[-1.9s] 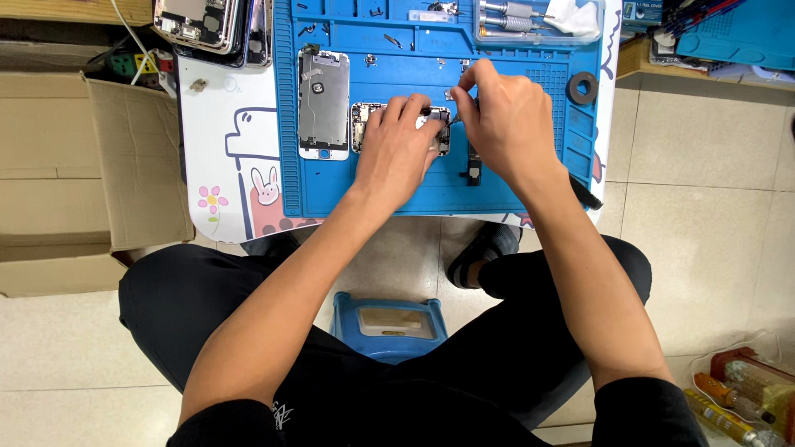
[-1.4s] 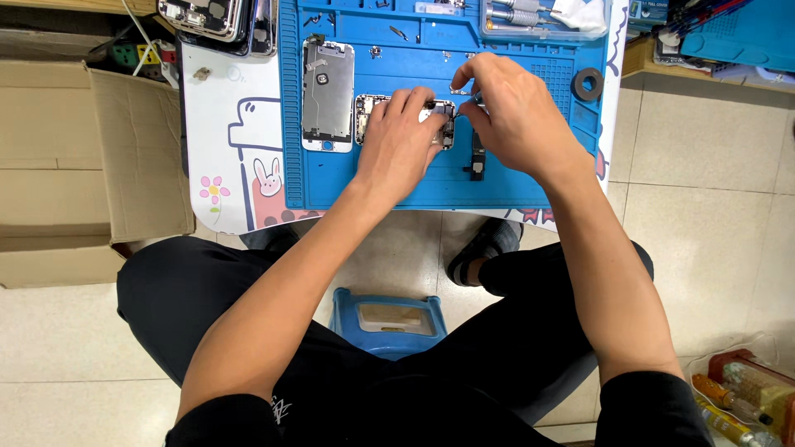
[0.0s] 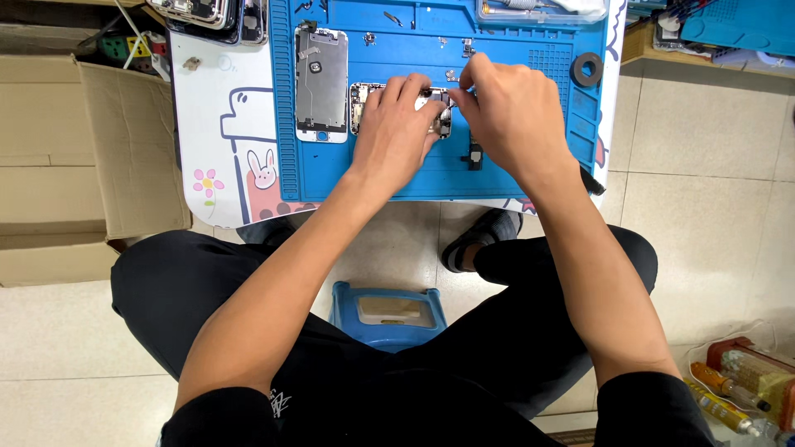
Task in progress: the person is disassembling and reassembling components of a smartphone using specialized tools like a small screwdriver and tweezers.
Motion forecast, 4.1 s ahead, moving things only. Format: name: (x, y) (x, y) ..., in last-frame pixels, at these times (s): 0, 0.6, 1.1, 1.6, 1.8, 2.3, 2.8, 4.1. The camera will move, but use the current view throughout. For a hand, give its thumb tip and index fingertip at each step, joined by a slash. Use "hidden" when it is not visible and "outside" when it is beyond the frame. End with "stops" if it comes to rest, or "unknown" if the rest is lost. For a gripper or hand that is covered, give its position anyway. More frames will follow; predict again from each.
right hand: (455, 91)/(477, 87) (471, 97)/(464, 91) (471, 99)/(470, 81) (475, 99)/(477, 81) (478, 109)/(477, 93) (471, 110)/(472, 95) (470, 108)/(473, 95) (461, 109)/(458, 100)

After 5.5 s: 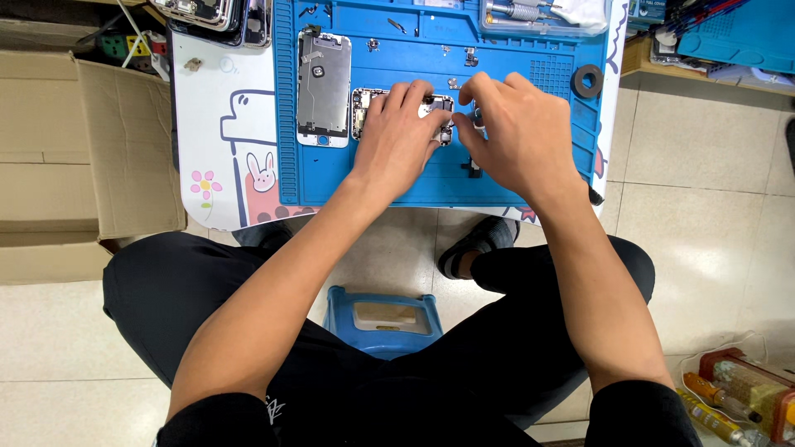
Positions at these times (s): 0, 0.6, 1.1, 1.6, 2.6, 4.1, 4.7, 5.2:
blue precision screwdriver: (477, 118) (473, 114) (475, 113) (471, 114) (474, 112) (475, 117) (487, 114) (500, 106)
right hand: (458, 113)/(470, 102) (463, 102)/(472, 105) (454, 107)/(470, 100) (460, 101)/(466, 99) (455, 102)/(471, 101) (469, 123)/(467, 104) (480, 123)/(477, 102) (480, 107)/(493, 109)

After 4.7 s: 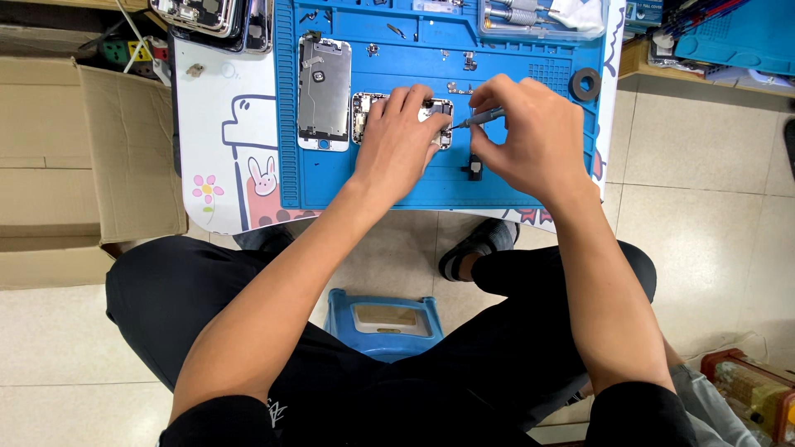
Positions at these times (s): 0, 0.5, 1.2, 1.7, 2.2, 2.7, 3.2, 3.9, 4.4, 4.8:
blue precision screwdriver: (486, 117) (498, 109) (526, 113) (507, 136) (490, 137) (484, 130) (483, 149) (483, 191) stops
metal tweezers: hidden hidden hidden (550, 127) (550, 127) (548, 135) (557, 124) (560, 126) (545, 144) (544, 143)
left hand: (433, 147)/(445, 121) (434, 148)/(445, 118) (440, 142)/(445, 118) (474, 125)/(476, 101) (454, 117)/(457, 101) (443, 98)/(445, 86) (451, 105)/(456, 100) (473, 141)/(480, 132) stops
right hand: (479, 126)/(476, 105) (478, 110)/(491, 113) (517, 101)/(514, 103) (519, 127)/(503, 123) (498, 129)/(484, 122) (538, 138)/(558, 126) (567, 102)/(555, 83) (512, 125)/(507, 122) (494, 132)/(489, 131) (494, 130)/(491, 133)

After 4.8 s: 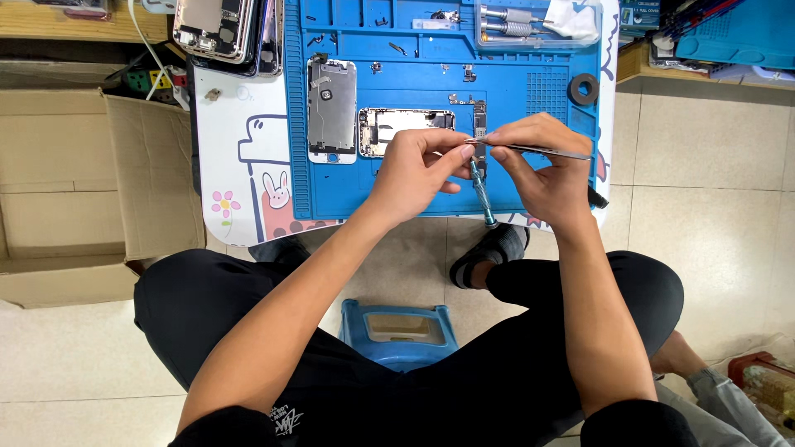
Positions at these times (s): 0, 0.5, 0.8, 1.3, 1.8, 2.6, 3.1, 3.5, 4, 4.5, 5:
blue precision screwdriver: (481, 195) (481, 195) (467, 180) (427, 102) (443, 125) (450, 130) (452, 128) (450, 124) (446, 112) (455, 110) (475, 108)
metal tweezers: (534, 149) (532, 152) (536, 144) (513, 195) (458, 205) (452, 202) (452, 200) (477, 190) (539, 144) (532, 146) (534, 152)
left hand: (471, 151)/(475, 140) (469, 151)/(474, 140) (455, 139)/(461, 128) (386, 63)/(395, 55) (415, 87)/(424, 79) (419, 90)/(429, 81) (419, 88)/(429, 78) (417, 84)/(427, 76) (409, 74)/(418, 64) (411, 73)/(416, 65) (426, 81)/(431, 75)
right hand: (490, 139)/(486, 141) (487, 140)/(484, 145) (503, 134)/(500, 134) (481, 190)/(474, 192) (436, 201)/(432, 199) (430, 199)/(427, 197) (430, 196)/(427, 195) (452, 184)/(447, 183) (534, 137)/(530, 120) (528, 156)/(529, 135) (490, 145)/(526, 91)

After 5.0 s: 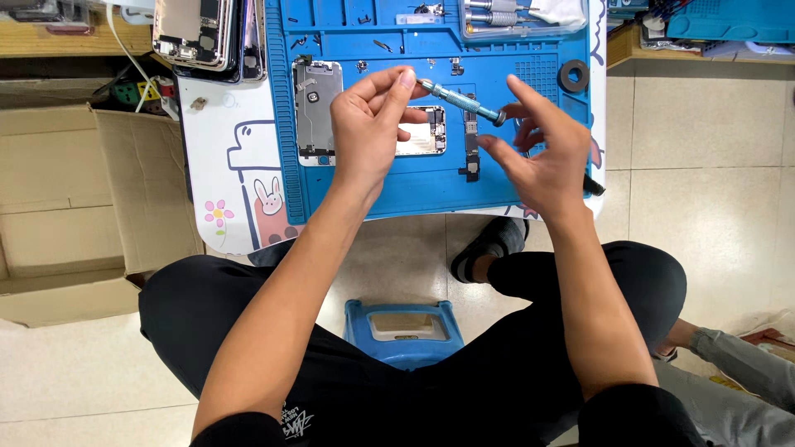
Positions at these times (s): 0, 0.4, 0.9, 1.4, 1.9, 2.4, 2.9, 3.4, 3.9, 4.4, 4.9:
blue precision screwdriver: (462, 102) (489, 100) (498, 98) (468, 110) (459, 109) (459, 110) (454, 118) (453, 113) (451, 109) (450, 105) (452, 113)
left hand: (410, 77)/(415, 71) (431, 85)/(439, 92) (405, 88)/(402, 147) (437, 159)/(430, 125) (436, 153)/(429, 130) (436, 154)/(431, 126) (436, 154)/(435, 124) (433, 151)/(425, 134) (435, 151)/(429, 129) (437, 151)/(435, 124) (437, 153)/(435, 122)
right hand: (479, 138)/(512, 81) (512, 94)/(504, 90) (534, 78)/(512, 88) (468, 94)/(479, 104) (460, 90)/(470, 98) (458, 91)/(471, 99) (449, 99)/(472, 109) (436, 97)/(456, 110) (442, 103)/(446, 100) (447, 108)/(445, 97) (455, 118)/(453, 101)

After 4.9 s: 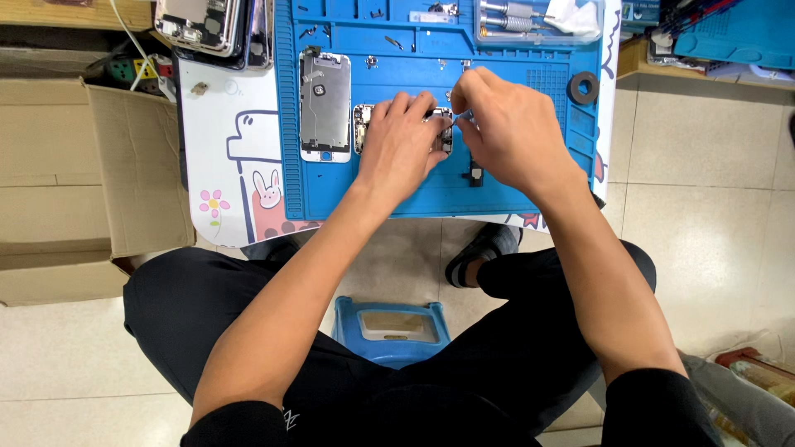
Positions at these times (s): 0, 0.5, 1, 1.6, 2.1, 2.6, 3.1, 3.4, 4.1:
left hand: (444, 155)/(444, 123) (442, 154)/(446, 123) (442, 155)/(445, 124) (444, 157)/(444, 115) (436, 157)/(428, 143) (439, 156)/(436, 130) stops
right hand: (466, 121)/(465, 104) (461, 115)/(462, 101) (456, 109)/(464, 102) (471, 116)/(459, 99) (459, 105)/(464, 98) (457, 104)/(487, 109) (459, 116)/(498, 125) (465, 119)/(487, 119) (455, 122)/(469, 106)

